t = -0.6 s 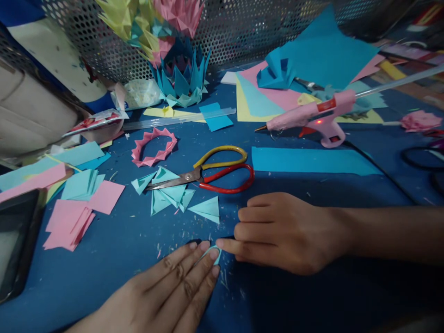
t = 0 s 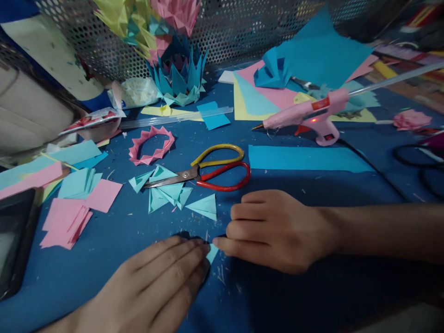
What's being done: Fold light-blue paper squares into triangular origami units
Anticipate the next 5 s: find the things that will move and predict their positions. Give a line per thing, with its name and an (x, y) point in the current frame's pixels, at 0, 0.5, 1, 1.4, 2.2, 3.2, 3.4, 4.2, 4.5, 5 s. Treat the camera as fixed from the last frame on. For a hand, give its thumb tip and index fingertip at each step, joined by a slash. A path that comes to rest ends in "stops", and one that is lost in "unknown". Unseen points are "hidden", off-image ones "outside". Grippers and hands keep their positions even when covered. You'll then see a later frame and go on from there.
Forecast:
light-blue origami paper: (211, 253) (206, 262) (207, 263) (207, 262) (208, 261) (204, 253) (195, 257) (188, 265) (189, 259) (196, 271)
left hand: (187, 292)/(206, 269) (189, 271)/(202, 261) (186, 278)/(201, 268) (186, 279)/(198, 273) (190, 295)/(206, 272) (198, 320)/(214, 281) (199, 331)/(215, 286) outside/(217, 288) outside/(219, 291) (197, 284)/(197, 259)
right hand: (230, 245)/(227, 241) (233, 270)/(231, 260) (229, 268)/(233, 260) (229, 264)/(230, 259) (231, 271)/(235, 265) (242, 261)/(229, 245) (242, 274)/(230, 260) (193, 259)/(171, 257) (225, 266)/(196, 253) (229, 274)/(224, 246)

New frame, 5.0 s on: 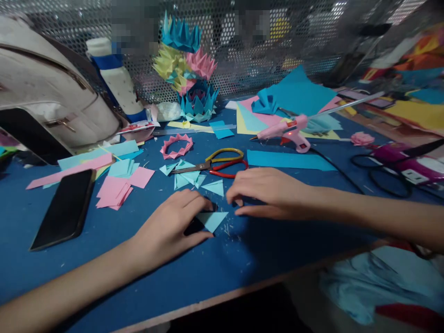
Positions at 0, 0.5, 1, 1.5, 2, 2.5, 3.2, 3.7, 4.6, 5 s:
light-blue origami paper: (212, 220) (210, 210) (225, 213) stops
left hand: (213, 228)/(213, 213) (207, 202)/(211, 201) (214, 209)/(219, 212) (220, 233)/(232, 229) (218, 237)/(236, 232) (219, 239)/(236, 231) (215, 235)/(235, 231) (218, 237)/(232, 225) (218, 235)/(236, 236) (217, 238)/(234, 230)
right hand: (235, 215)/(231, 205) (214, 210)/(222, 210) (236, 214)/(251, 214) (238, 218)/(230, 213) (227, 215)/(232, 214) (222, 213)/(226, 210) (222, 210)/(225, 212) stops

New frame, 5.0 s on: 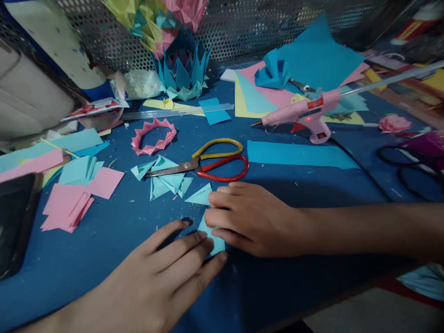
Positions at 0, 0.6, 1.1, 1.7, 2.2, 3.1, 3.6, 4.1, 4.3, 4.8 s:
left hand: (202, 286)/(226, 259) (203, 290)/(225, 261) (206, 286)/(228, 261) (198, 274)/(226, 256) (201, 253)/(214, 243) (182, 274)/(215, 259) (196, 290)/(218, 260) (201, 301)/(218, 259) (200, 311)/(217, 256) (201, 321)/(213, 253)
right hand: (212, 233)/(213, 226) (210, 231)/(213, 218) (211, 215)/(213, 208) (239, 243)/(235, 228) (238, 279)/(237, 234) (246, 286)/(246, 240) (243, 283)/(251, 241) (242, 277)/(250, 241) (242, 277)/(248, 240) (240, 274)/(247, 237)

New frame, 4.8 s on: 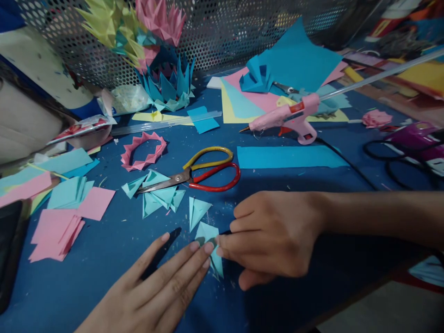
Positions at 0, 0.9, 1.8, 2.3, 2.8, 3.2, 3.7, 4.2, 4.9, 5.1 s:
left hand: outside/(209, 268) outside/(215, 274) outside/(218, 270) outside/(214, 271) outside/(215, 271) outside/(219, 273) (205, 330)/(221, 275) outside/(226, 281) outside/(217, 272) (200, 327)/(217, 274)
right hand: (236, 291)/(241, 249) (234, 286)/(239, 249) stops

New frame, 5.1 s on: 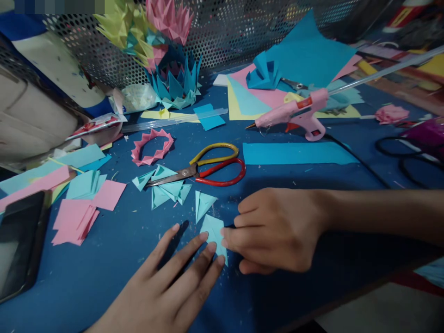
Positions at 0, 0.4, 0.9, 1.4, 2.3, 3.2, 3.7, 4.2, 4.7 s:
left hand: (206, 310)/(222, 264) (206, 300)/(225, 267) (210, 303)/(228, 267) (213, 297)/(228, 274) outside/(218, 257) outside/(225, 259) outside/(213, 248) outside/(223, 254) outside/(232, 256)
right hand: (236, 272)/(245, 244) (241, 280)/(253, 254) (233, 256)/(239, 236) (222, 264)/(207, 240) (240, 278)/(225, 264) (230, 224)/(250, 220) (219, 245)/(213, 229) (221, 240)/(216, 236) (224, 239)/(229, 236)

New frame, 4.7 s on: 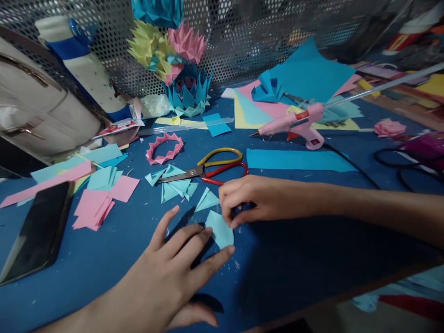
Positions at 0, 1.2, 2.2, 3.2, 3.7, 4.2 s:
left hand: (225, 332)/(234, 248) (224, 323)/(231, 248) (221, 328)/(232, 258) (221, 327)/(231, 257) (220, 322)/(231, 253) (226, 332)/(229, 247)
right hand: (227, 230)/(231, 230) (227, 224)/(226, 223) (227, 226)/(227, 223) (230, 225)/(228, 225) (229, 225)/(227, 224) (228, 224)/(226, 220)

